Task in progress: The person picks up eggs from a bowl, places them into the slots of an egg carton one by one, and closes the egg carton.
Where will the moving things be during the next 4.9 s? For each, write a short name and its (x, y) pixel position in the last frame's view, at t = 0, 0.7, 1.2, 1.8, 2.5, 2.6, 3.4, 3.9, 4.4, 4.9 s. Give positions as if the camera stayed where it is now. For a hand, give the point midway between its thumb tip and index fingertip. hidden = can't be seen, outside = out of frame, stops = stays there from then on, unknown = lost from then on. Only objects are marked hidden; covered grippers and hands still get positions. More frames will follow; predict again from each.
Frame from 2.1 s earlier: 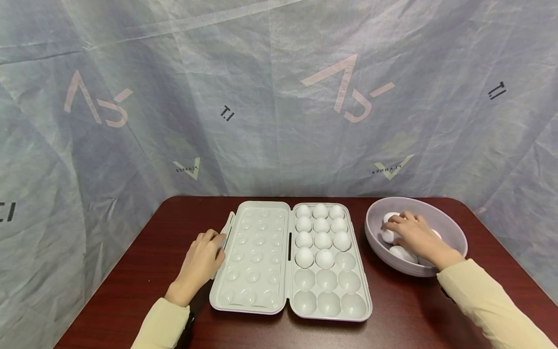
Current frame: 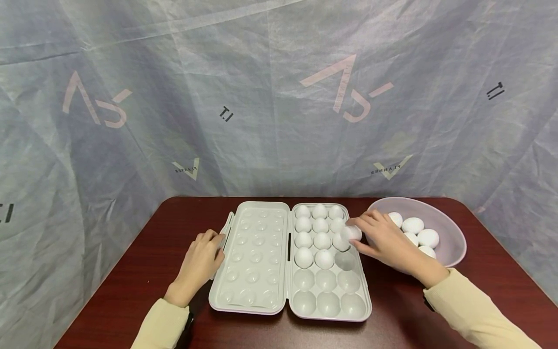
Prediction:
white egg: (351, 234) (345, 255) stops
right hand: (351, 234) (344, 255) (343, 258) (343, 259) (343, 258) (343, 258) (369, 237) (389, 243) (396, 251) (397, 254)

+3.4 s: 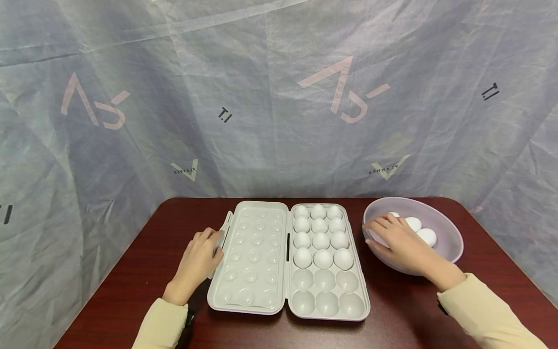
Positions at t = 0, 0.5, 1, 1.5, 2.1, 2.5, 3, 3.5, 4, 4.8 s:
white egg: (400, 253) (400, 253) (400, 253) (397, 250) (396, 249) (393, 243) (392, 233) (382, 223) (358, 229) (316, 260)
right hand: (367, 236) (387, 242) (394, 250) (395, 253) (394, 252) (391, 243) (390, 234) (383, 224) (359, 229) (316, 261)

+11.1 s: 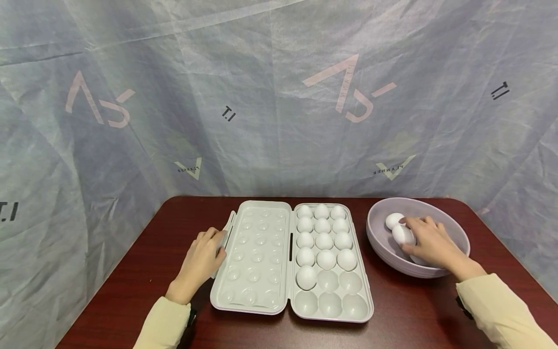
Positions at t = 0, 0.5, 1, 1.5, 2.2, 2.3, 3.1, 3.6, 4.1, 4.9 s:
white egg: (403, 236) (398, 225) (387, 221) (364, 230) (340, 256) (337, 259) (328, 276) stops
right hand: (402, 236) (399, 228) (386, 221) (364, 232) (339, 258) (337, 262) (328, 278) (327, 284) (326, 284) (326, 278)

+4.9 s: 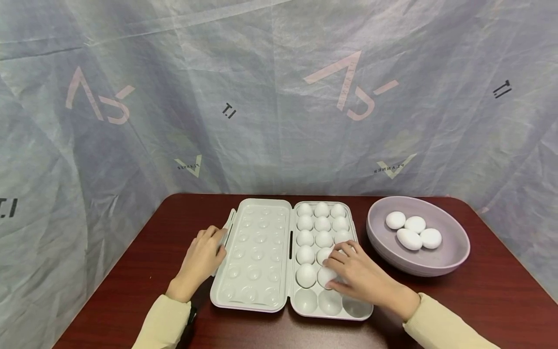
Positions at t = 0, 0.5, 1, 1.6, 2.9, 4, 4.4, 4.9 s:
white egg: (409, 238) (409, 238) (409, 239) (409, 239) (408, 240) (404, 233) (395, 224) (379, 224)
right hand: (326, 276) (343, 255) (379, 232) (405, 233) (405, 242) (402, 233) (396, 226) (379, 224)

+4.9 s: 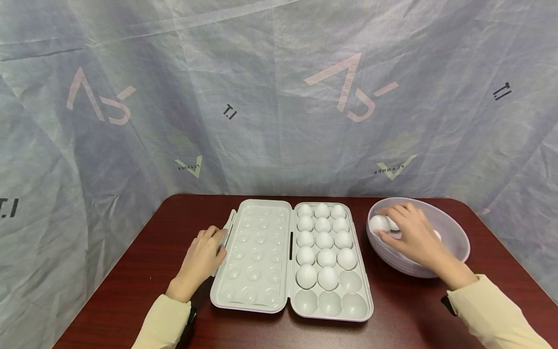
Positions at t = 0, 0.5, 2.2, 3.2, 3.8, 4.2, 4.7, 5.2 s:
white egg: (379, 225) (364, 238) (350, 278) stops
right hand: (379, 225) (362, 239) (349, 282) (352, 267) (379, 236) (401, 230) (422, 231) (428, 234)

